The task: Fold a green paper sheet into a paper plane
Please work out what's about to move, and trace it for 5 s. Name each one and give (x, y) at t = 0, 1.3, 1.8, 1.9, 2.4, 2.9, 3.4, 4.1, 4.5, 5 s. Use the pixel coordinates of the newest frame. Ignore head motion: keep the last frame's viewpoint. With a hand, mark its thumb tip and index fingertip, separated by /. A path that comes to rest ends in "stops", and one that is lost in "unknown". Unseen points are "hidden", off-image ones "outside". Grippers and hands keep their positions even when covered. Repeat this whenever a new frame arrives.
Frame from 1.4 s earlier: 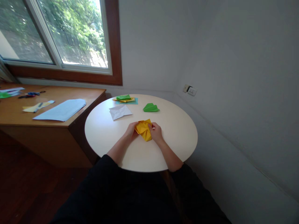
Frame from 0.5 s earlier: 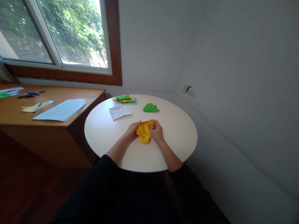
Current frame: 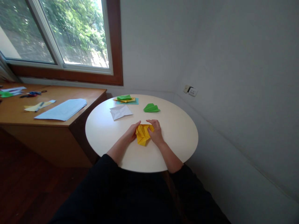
creased yellow paper sheet: (144, 134) (142, 135) (144, 136) (143, 136) (145, 137) (145, 139) (146, 138) (152, 132) (149, 132) (147, 132)
left hand: (142, 121)/(145, 125) (143, 124)/(146, 125) (145, 128)/(146, 127) (145, 129)/(146, 127) (147, 130)/(147, 129) (147, 134)/(147, 131) (147, 133)/(148, 129) (143, 128)/(147, 125) (138, 123)/(141, 122) (138, 118)/(139, 121)
right hand: (150, 128)/(146, 121) (148, 127)/(145, 127) (148, 125)/(146, 126) (148, 126)/(146, 126) (147, 126)/(144, 127) (148, 126)/(146, 127) (150, 123)/(150, 124) (160, 120)/(161, 121) stops

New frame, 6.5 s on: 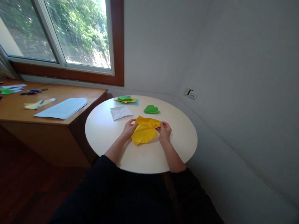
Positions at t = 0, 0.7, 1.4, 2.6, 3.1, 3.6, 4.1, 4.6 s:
creased yellow paper sheet: (145, 130) (145, 131) (144, 129) (127, 110) (120, 113) (114, 115) stops
left hand: (140, 123)/(138, 120) (140, 125)/(142, 124) (137, 123)/(140, 123) (116, 106)/(119, 103) unknown
right hand: (161, 121)/(161, 123) (158, 121)/(160, 121) (154, 124)/(154, 124) (153, 124)/(156, 121) (151, 126)/(154, 122) (150, 127)/(152, 123) (150, 128)/(152, 124) (148, 128)/(148, 125)

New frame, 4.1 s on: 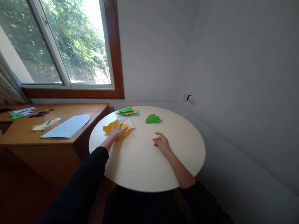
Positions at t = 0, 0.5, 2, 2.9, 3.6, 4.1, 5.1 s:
left hand: (128, 128)/(123, 125) (129, 130)/(125, 128) (144, 127)/(146, 120) (147, 123)/(146, 125) (147, 123)/(145, 118) (146, 124)/(147, 118) (141, 120)/(140, 115)
right hand: (153, 139)/(155, 135) (152, 139)/(152, 136) (147, 125)/(147, 121) (150, 122)/(148, 123) (150, 122)/(150, 119) (150, 123)/(149, 119) (154, 118)/(152, 121)

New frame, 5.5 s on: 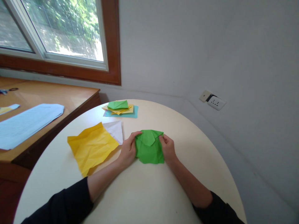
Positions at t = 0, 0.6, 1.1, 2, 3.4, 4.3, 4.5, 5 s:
green paper sheet: (149, 147) (148, 151) (150, 152) (149, 157) (146, 157) (152, 177) (152, 177) (149, 181)
left hand: (135, 138)/(141, 133) (138, 140)/(141, 132) (141, 137)/(141, 141) (140, 136)/(141, 134) (133, 133)/(132, 137) (142, 148)/(138, 146) (140, 147)/(137, 146) (140, 154)/(142, 153)
right hand: (158, 136)/(158, 140) (158, 138)/(159, 136) (157, 137)/(155, 139) (157, 138)/(155, 134) (155, 139)/(153, 134) (148, 148)/(145, 135) (149, 149)/(145, 135) (151, 147)/(147, 137)

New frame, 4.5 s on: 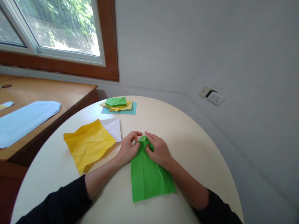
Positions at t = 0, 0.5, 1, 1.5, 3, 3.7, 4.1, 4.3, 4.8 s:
green paper sheet: (150, 173) (147, 177) (148, 178) (150, 177) (149, 176) (149, 174) (153, 173) (154, 172) (156, 160)
left hand: (138, 143)/(136, 142) (139, 150)/(140, 149) (141, 151)/(142, 150) (142, 144)/(140, 147) (141, 147)/(148, 143) (144, 149)/(148, 141) (147, 155)/(148, 144) (151, 161)/(149, 146) (158, 193)/(158, 169)
right hand: (148, 146)/(144, 132) (149, 144)/(146, 133) (155, 138)/(151, 129) (141, 159)/(144, 133) (154, 151)/(150, 154) (149, 158)/(146, 149) (149, 153)/(150, 142) (151, 150)/(150, 140) (153, 142)/(152, 133)

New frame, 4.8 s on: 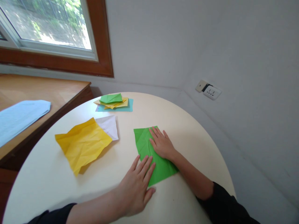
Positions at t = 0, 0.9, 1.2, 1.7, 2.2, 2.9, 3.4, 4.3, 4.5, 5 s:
green paper sheet: (155, 156) (155, 138) (154, 142) (157, 129) (158, 122) (156, 136) (152, 148) (84, 135) (86, 141) (88, 140)
right hand: (151, 139)/(149, 129) (143, 148)/(142, 137) (144, 134)/(144, 126) (149, 121)/(151, 115) (150, 115)/(153, 109) (146, 128)/(147, 120) (143, 133)/(143, 125) (164, 123)/(162, 118) stops

